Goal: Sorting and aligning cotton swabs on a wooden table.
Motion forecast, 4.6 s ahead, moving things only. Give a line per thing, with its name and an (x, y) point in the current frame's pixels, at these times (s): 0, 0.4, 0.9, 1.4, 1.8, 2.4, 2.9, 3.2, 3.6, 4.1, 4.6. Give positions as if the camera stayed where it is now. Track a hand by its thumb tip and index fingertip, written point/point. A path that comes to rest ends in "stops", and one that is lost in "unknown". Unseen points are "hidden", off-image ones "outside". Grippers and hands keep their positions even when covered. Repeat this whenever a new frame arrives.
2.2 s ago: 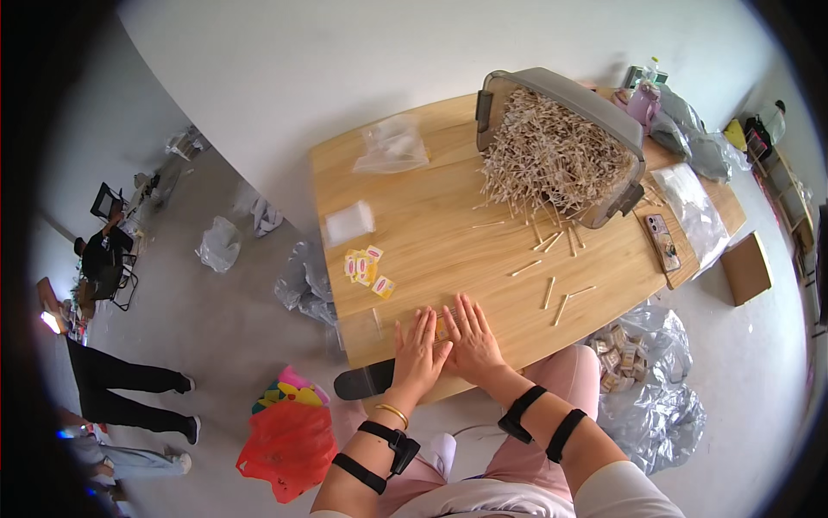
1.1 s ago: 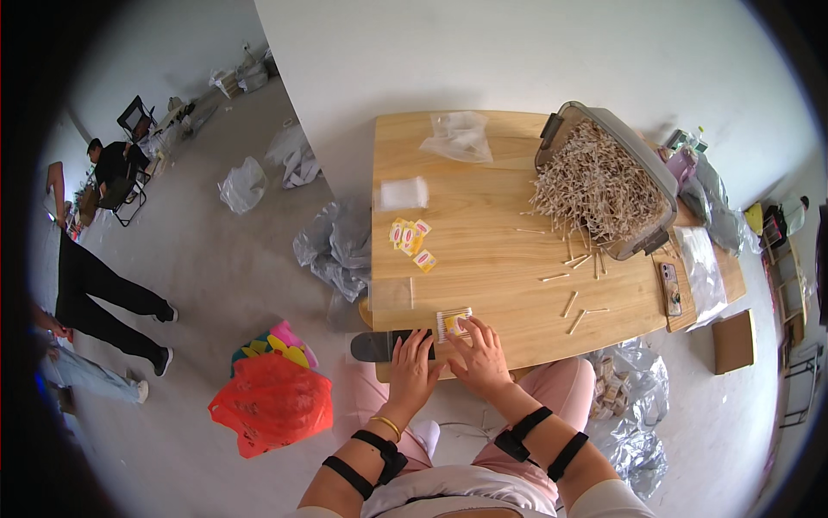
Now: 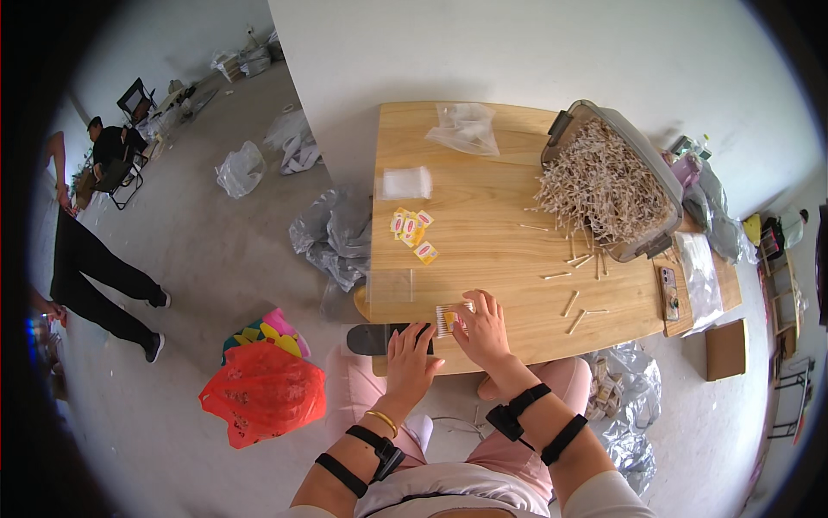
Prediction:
right hand: (457, 325)/(454, 309) (468, 308)/(462, 292) (460, 347)/(452, 333) (457, 350)/(447, 334) (459, 349)/(449, 335) (464, 331)/(461, 309) (461, 329)/(460, 309) (459, 337)/(455, 324) (455, 346)/(450, 332) (454, 340)/(448, 326) (454, 333)/(448, 323)

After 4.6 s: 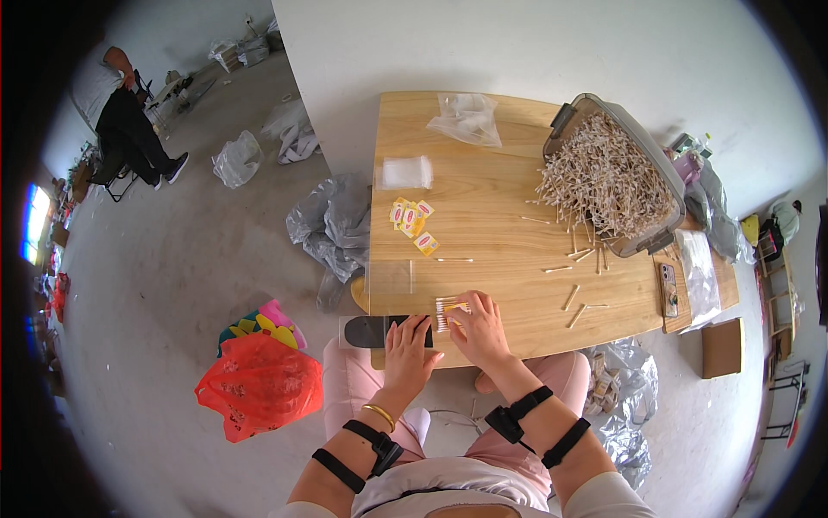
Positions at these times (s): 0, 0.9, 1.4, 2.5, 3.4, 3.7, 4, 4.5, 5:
bundle of cotton swabs with yellow label: (452, 313) (450, 314) (453, 316) (449, 315) (419, 322) (421, 321) (419, 322) (413, 325) (402, 331)
right hand: (454, 326)/(448, 315) (453, 318)/(447, 307) (459, 317)/(454, 298) (443, 339)/(459, 300) (411, 343)/(430, 303) (412, 344)/(431, 303) (409, 342)/(429, 301) (403, 347)/(424, 306) (402, 344)/(412, 309)

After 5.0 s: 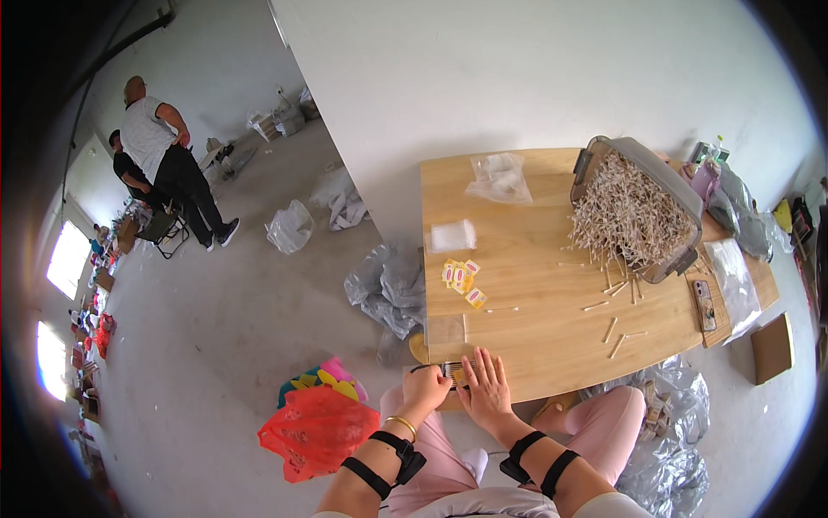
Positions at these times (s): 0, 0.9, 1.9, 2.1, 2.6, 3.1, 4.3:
bundle of cotton swabs with yellow label: (458, 377) (457, 377) (444, 374) (443, 374) (431, 377) (425, 376) (432, 377)
left hand: (449, 379)/(442, 384) (444, 375)/(438, 380) (425, 376)/(403, 369) (436, 377)/(428, 372) (428, 371)/(430, 374) (408, 363)/(412, 369) (437, 425)/(435, 420)
right hand: (458, 388)/(465, 357) (456, 391)/(465, 360) (446, 392)/(465, 351) (441, 396)/(464, 355) (438, 397)/(459, 358) (428, 401)/(447, 360) (513, 409)/(511, 379)

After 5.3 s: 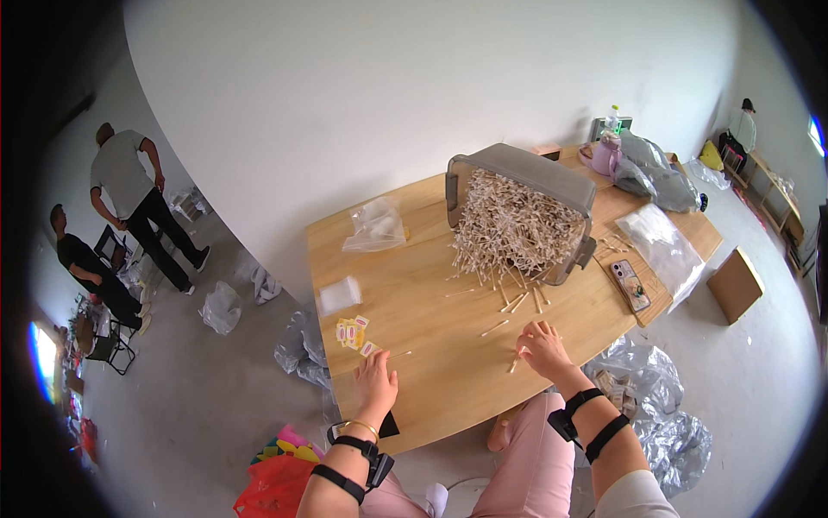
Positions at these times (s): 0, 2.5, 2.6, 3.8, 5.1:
handful of cotton swabs: hidden (451, 301) (449, 305) (430, 385) (430, 385)
left hand: (394, 374)/(388, 356) (460, 411)/(448, 382) (459, 411)/(447, 381) unknown
right hand: (522, 355)/(515, 348) (464, 332)/(459, 319) (462, 340)/(457, 328) (481, 383)/(477, 381) (508, 410)/(506, 410)

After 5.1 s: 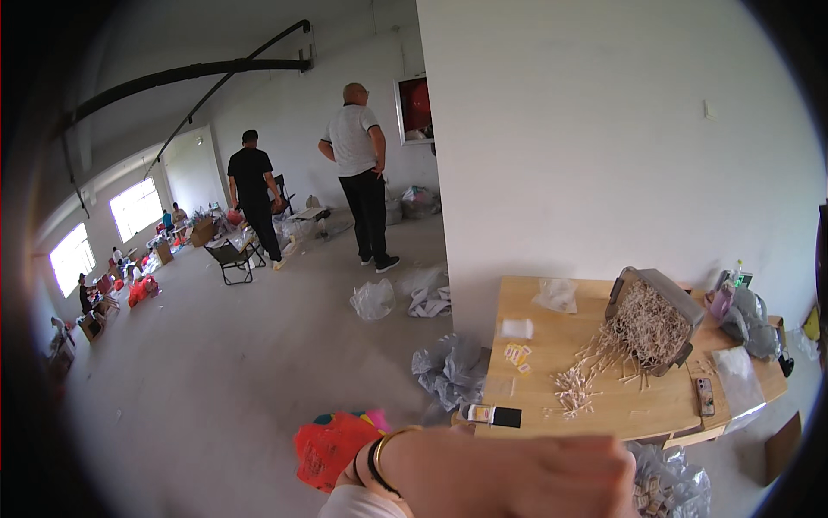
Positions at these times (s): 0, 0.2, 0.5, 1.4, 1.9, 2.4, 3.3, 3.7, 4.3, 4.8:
right hand: (588, 460)/(585, 461) (591, 455)/(588, 456) (589, 462)/(586, 462) (589, 464)/(585, 465) (587, 464)/(584, 465) (580, 463)/(581, 465) (573, 410)/(585, 395) (560, 394)/(570, 384) (561, 418)/(573, 396) (574, 425)/(589, 399)

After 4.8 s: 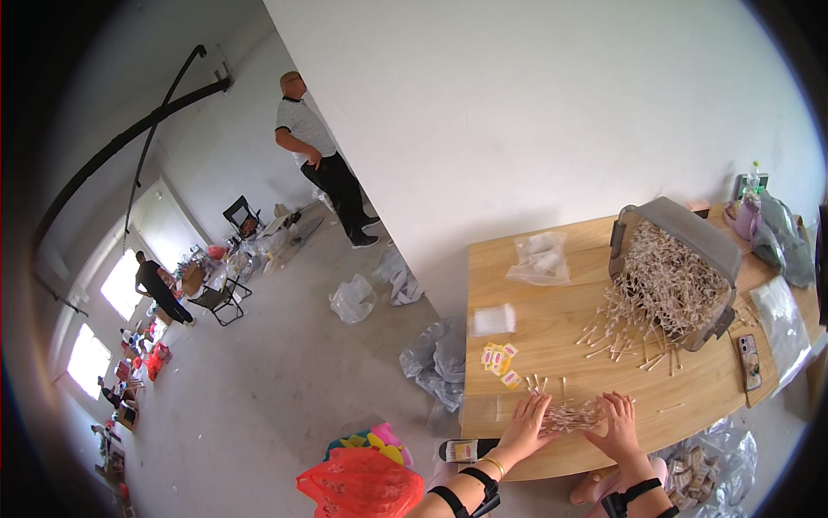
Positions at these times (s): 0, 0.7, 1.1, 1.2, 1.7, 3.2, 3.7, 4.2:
handful of cotton swabs: (569, 416) (562, 412) (562, 412) (562, 412) (559, 414) (568, 415) (554, 416) (548, 414)
right hand: (584, 436)/(600, 400) (617, 437)/(631, 417) (613, 433)/(626, 411) (613, 432)/(625, 410) (594, 425)/(608, 401) (592, 429)/(598, 402) (605, 398)/(607, 394) (565, 398)/(566, 390)

